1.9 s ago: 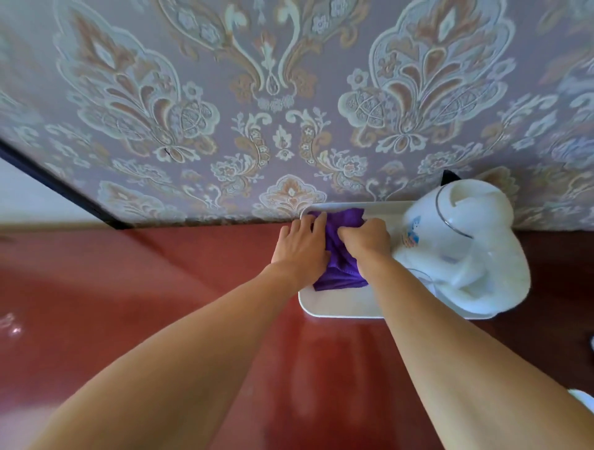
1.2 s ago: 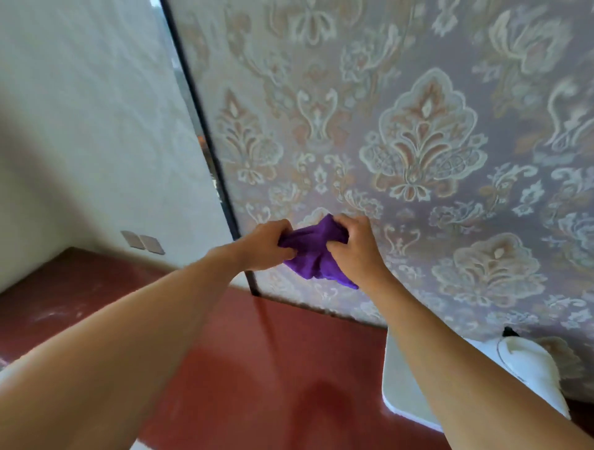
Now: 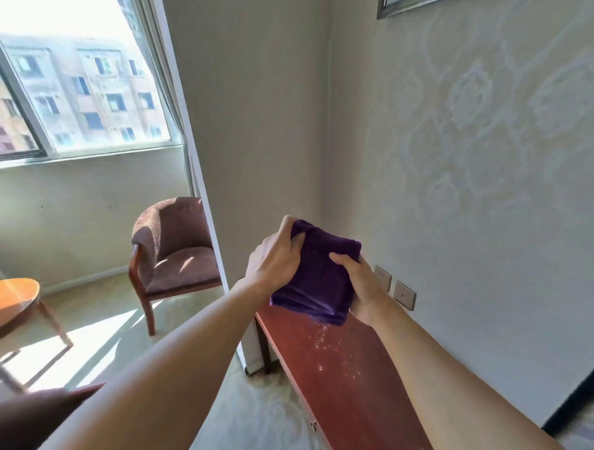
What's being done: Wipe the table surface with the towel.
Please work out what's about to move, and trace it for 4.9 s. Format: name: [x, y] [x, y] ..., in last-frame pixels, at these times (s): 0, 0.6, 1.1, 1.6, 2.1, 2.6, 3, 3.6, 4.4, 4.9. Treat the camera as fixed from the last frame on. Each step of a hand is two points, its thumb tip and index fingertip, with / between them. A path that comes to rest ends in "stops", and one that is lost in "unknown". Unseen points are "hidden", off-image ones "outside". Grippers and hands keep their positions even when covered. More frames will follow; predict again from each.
purple towel: [317, 272] [326, 237] [322, 252] [320, 270] [303, 266] [286, 272] [265, 295] [306, 288] [302, 286] [273, 341]
left hand: [301, 231]/[300, 229] [318, 217]/[316, 219] [327, 238]/[327, 239] [302, 259]/[307, 257] [267, 275]/[270, 271] [261, 274]/[271, 265] [260, 275]/[273, 269] [286, 277]/[294, 272] [287, 276]/[299, 274] [301, 295]/[313, 291]
right hand: [325, 257]/[323, 248] [332, 225]/[328, 234] [324, 246]/[325, 249] [322, 269]/[328, 270] [288, 263]/[303, 258] [270, 274]/[281, 266] [245, 303]/[258, 286] [292, 286]/[307, 284] [286, 286]/[299, 281] [257, 339]/[272, 333]

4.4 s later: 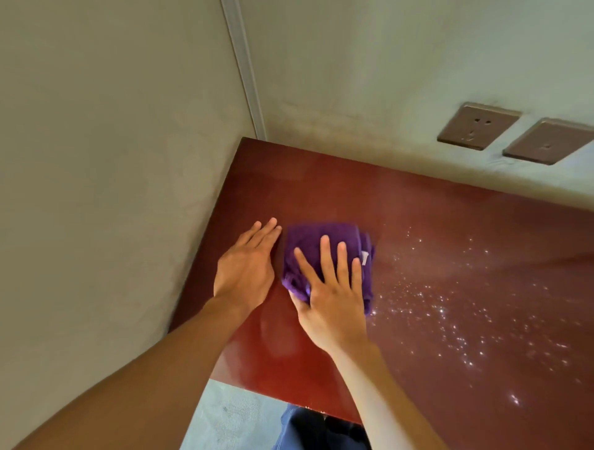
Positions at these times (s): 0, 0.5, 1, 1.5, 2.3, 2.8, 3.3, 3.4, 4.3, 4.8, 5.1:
purple towel: [329, 264] [372, 411] [411, 282] [413, 199] [430, 435] [465, 308] [427, 222] [414, 229] [528, 276] [505, 404] [508, 411]
left hand: [261, 255]/[275, 227] [336, 279]/[348, 248] [332, 278]/[347, 249] [332, 277]/[347, 249] [406, 288]/[417, 256] [378, 270]/[389, 245] [356, 256]/[358, 229] [356, 256]/[357, 230] [442, 266]/[444, 245] stops
right hand: [291, 289]/[300, 250] [342, 437]/[349, 392] [366, 282]/[394, 255] [374, 211]/[393, 180] outside/[408, 410] [417, 302]/[445, 278] [382, 232]/[400, 199] [379, 251]/[386, 214] [488, 296]/[504, 258] [456, 423]/[476, 376] [466, 434]/[482, 384]

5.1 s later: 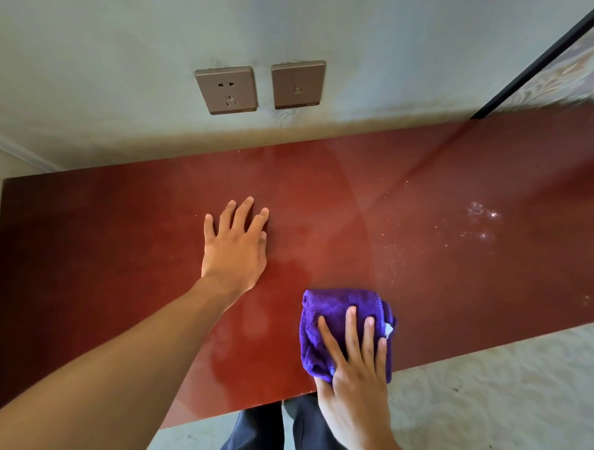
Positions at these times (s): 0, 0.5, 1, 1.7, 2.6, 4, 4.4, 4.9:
purple towel: [346, 334] [373, 194] [369, 166] [407, 336] [415, 150] [479, 187] [466, 158] [558, 258]
left hand: [258, 235]/[259, 214] [257, 236]/[260, 214] [274, 230]/[264, 212] [366, 259]/[369, 232] [376, 229]/[383, 210] [425, 220]/[429, 199] [422, 214]/[421, 195] [470, 234]/[469, 216]
right hand: [317, 371]/[323, 322] [343, 216]/[351, 184] [343, 189]/[345, 159] [395, 397]/[382, 337] [386, 169]/[391, 140] [444, 207]/[456, 172] [436, 177]/[443, 147] [527, 285]/[538, 250]

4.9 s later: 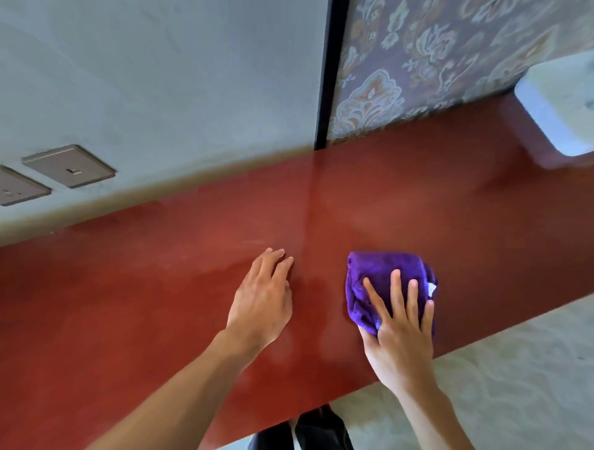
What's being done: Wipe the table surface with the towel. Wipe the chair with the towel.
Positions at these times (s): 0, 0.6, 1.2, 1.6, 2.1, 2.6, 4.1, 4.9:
purple towel: [391, 291] [320, 353] [112, 421] outside outside outside hidden outside
left hand: [281, 283]/[287, 262] [252, 297]/[262, 273] [48, 439]/[59, 407] outside outside outside unknown
right hand: [363, 325]/[372, 284] [275, 390]/[292, 333] outside/[70, 436] outside outside outside unknown

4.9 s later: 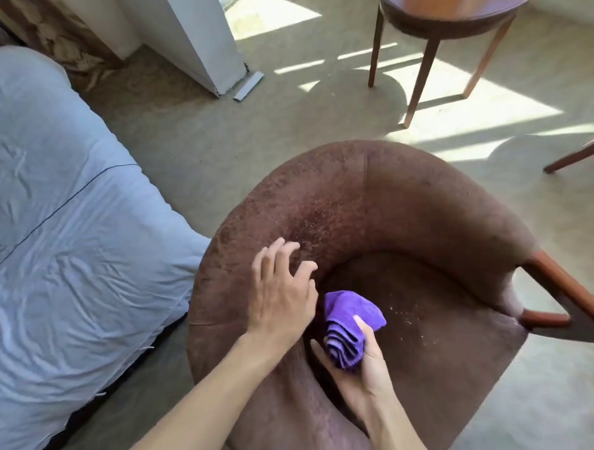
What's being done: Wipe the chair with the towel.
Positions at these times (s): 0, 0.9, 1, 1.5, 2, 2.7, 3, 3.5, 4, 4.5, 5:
purple towel: [350, 326] [289, 229] [275, 241] [248, 349] [249, 370] [302, 374] [294, 325] [296, 289] [323, 336] [364, 278] [369, 290]
left hand: [310, 284]/[312, 266] [232, 235]/[245, 214] [228, 236]/[240, 215] [186, 307]/[199, 280] [197, 326]/[205, 297] [263, 301]/[275, 284] [268, 296]/[276, 278] [264, 292]/[271, 275] [297, 305]/[302, 288] [365, 353]/[353, 325] [365, 351]/[354, 325]
right hand: [346, 318]/[326, 321] [277, 240]/[278, 247] [263, 257]/[263, 262] [243, 370]/[254, 377] [248, 394]/[256, 403] [299, 370]/[307, 381] [289, 324]/[290, 334] [288, 294]/[290, 303] [319, 340]/[320, 340] [366, 295]/[363, 279] [370, 297]/[366, 288]

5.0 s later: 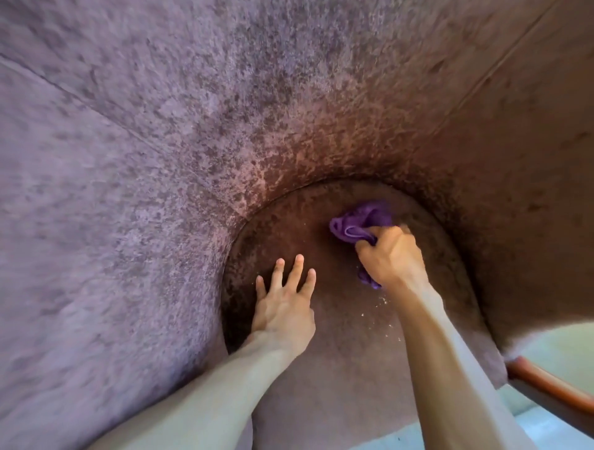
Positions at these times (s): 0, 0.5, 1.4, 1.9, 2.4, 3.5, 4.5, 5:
purple towel: [363, 232] [389, 277] [393, 310] [410, 300] [376, 323] [417, 345] [386, 279] [341, 285]
left hand: [308, 305]/[311, 266] [306, 306]/[311, 266] [304, 304]/[313, 268] [304, 305]/[313, 268] [303, 305]/[313, 269] [303, 304]/[313, 268] [304, 304]/[314, 269] [283, 320]/[264, 276]
right hand: [360, 243]/[358, 229] [373, 290]/[375, 273] [367, 341]/[392, 317] [390, 312]/[404, 288] [356, 336]/[364, 309] [400, 361]/[400, 340] [358, 295]/[381, 272] [320, 301]/[336, 271]

